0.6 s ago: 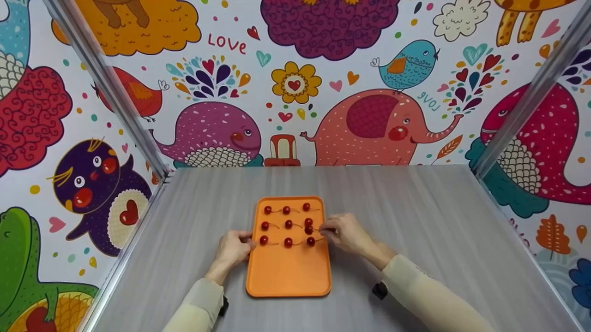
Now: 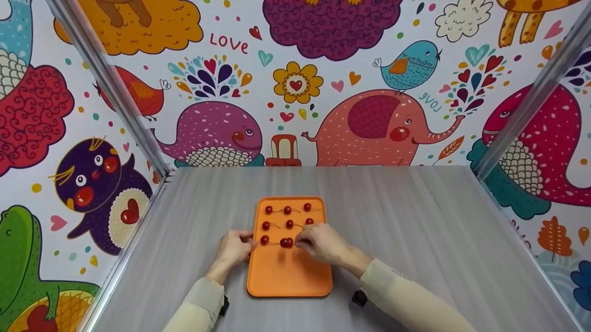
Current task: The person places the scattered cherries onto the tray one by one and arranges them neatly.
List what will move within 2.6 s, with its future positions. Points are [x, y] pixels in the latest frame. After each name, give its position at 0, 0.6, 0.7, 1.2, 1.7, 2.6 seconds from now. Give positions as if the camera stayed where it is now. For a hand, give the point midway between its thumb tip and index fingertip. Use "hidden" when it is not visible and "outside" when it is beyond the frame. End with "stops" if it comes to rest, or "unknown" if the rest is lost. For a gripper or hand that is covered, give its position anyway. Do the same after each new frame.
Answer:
red cherry with stem: [284, 243] [265, 258] stops
right hand: [295, 248] [275, 263] [273, 265] stops

